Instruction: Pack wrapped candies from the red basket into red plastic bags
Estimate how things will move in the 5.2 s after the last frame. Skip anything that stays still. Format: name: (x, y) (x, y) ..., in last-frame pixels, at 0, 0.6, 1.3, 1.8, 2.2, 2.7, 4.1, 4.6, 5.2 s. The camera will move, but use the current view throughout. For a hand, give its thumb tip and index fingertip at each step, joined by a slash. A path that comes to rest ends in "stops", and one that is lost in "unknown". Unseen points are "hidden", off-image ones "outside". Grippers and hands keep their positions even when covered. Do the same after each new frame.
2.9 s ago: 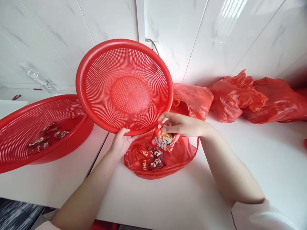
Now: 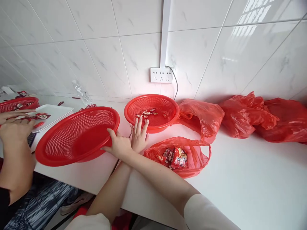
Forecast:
red perforated plastic basket: (78, 135) (90, 127) stops
red plastic bag: (177, 157) (177, 157) (177, 155) (190, 141) (203, 115) (189, 125) (200, 123) (204, 116) (191, 137)
left hand: (147, 134)/(149, 120) (146, 145)/(142, 136) (149, 162)/(143, 168) (150, 129)/(147, 129) (186, 119)/(185, 96) (191, 120)/(185, 128) (180, 119)/(180, 122) (151, 111)/(149, 123) (163, 125)/(161, 121)
right hand: (101, 148)/(109, 130) (196, 164)/(190, 159) (213, 146)/(206, 142) (218, 128)/(215, 126) (210, 122)/(205, 115) (187, 127)/(187, 122) (200, 122)/(201, 128) (264, 104)/(250, 126) (182, 147)/(177, 133)

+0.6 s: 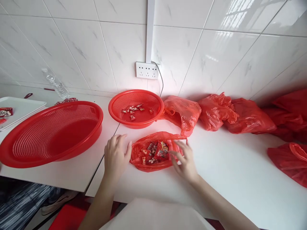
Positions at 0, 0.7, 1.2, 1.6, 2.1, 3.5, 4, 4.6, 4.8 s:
red plastic bag: (156, 152) (157, 151) (163, 141) (165, 124) (160, 131) (167, 131) (170, 125) (165, 139) (173, 145)
left hand: (129, 143)/(126, 133) (133, 158)/(128, 163) (132, 128)/(130, 129) (161, 121)/(163, 99) (168, 120)/(164, 127) (160, 119)/(161, 121) (134, 110)/(132, 123) (146, 124)/(145, 119) (144, 122)/(143, 119)
right hand: (174, 156)/(169, 153) (188, 141)/(182, 138) (191, 126)/(189, 125) (181, 123)/(177, 117) (166, 126)/(165, 122) (176, 121)/(177, 127) (223, 108)/(214, 124) (162, 143)/(159, 130) (182, 147)/(170, 146)

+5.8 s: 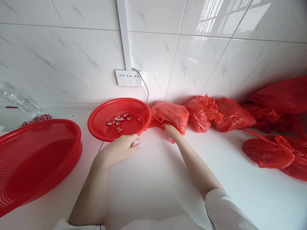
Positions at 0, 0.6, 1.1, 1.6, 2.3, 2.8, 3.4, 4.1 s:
red plastic bag: hidden (170, 131) (161, 134) (134, 126) (156, 157) (149, 200) (151, 171) (144, 170)
left hand: (142, 144)/(140, 144) (162, 145)/(162, 139) (152, 126)/(158, 123) (122, 114)/(125, 121) (139, 133)/(139, 125) (148, 195)/(143, 201) (147, 167)/(143, 168) (140, 174)/(142, 170)
right hand: (163, 129)/(162, 125) (177, 120)/(178, 125) (167, 133)/(164, 121) (166, 145)/(163, 140) unknown

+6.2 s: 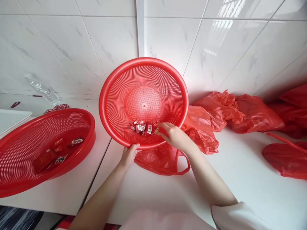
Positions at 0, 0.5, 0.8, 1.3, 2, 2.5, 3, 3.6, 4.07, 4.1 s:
dark red candy with white rectangular label: (150, 129) (155, 125) (158, 130) (147, 161) stops
small red and white candy: hidden hidden hidden hidden (154, 129) (153, 142) (150, 154) stops
pink and gold wrapped candy: hidden hidden hidden hidden hidden hidden hidden (153, 134) (154, 160) (154, 160)
right hand: (160, 133)/(155, 128) (158, 127)/(152, 125) (160, 129)/(156, 127) (154, 135)/(149, 131) (157, 131)/(153, 124) (156, 143)/(150, 141) (151, 145)/(147, 136) (158, 133)/(151, 128) (153, 135)/(152, 125) (152, 136)/(152, 126)

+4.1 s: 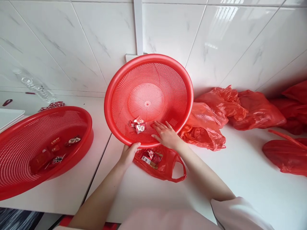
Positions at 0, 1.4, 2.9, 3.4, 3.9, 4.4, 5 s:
red perforated plastic basket: (149, 101) (152, 102) (145, 100) (145, 100) (143, 98) (140, 99) (144, 100)
small red wrapped candy: (155, 125) (152, 137) (155, 173) (155, 173) hidden hidden hidden
dark red candy with white round print: (140, 128) (140, 128) (156, 126) (172, 165) (172, 165) (170, 163) (167, 161)
right hand: (152, 135)/(152, 125) (151, 142)/(147, 142) (163, 118)/(155, 120) (159, 157)/(156, 156) unknown

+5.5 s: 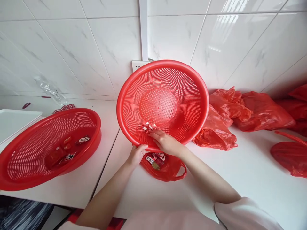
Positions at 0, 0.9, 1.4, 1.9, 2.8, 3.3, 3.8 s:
red perforated plastic basket: (163, 105) (153, 103) (171, 106) (157, 100) (139, 92) (158, 100) (145, 95)
small dark red wrapped candy: (150, 131) (168, 169) stops
small dark red wrapped candy: (144, 128) (144, 128) (146, 131) (149, 134) (156, 132) hidden hidden
red and white patterned candy: (151, 125) (151, 125) (151, 125) (151, 125) (151, 125) (151, 138) (159, 134)
left hand: (148, 144)/(148, 131) (144, 140)/(146, 133) (153, 150)/(150, 135) (147, 142)/(146, 131) (141, 138)/(138, 126) (147, 143)/(148, 132) (141, 138)/(140, 127)
right hand: (154, 139)/(147, 136) (160, 137)/(156, 138) (150, 141)/(144, 131) (152, 143)/(148, 139) (158, 134)/(154, 133) (152, 146)/(147, 139) (158, 129)/(153, 131)

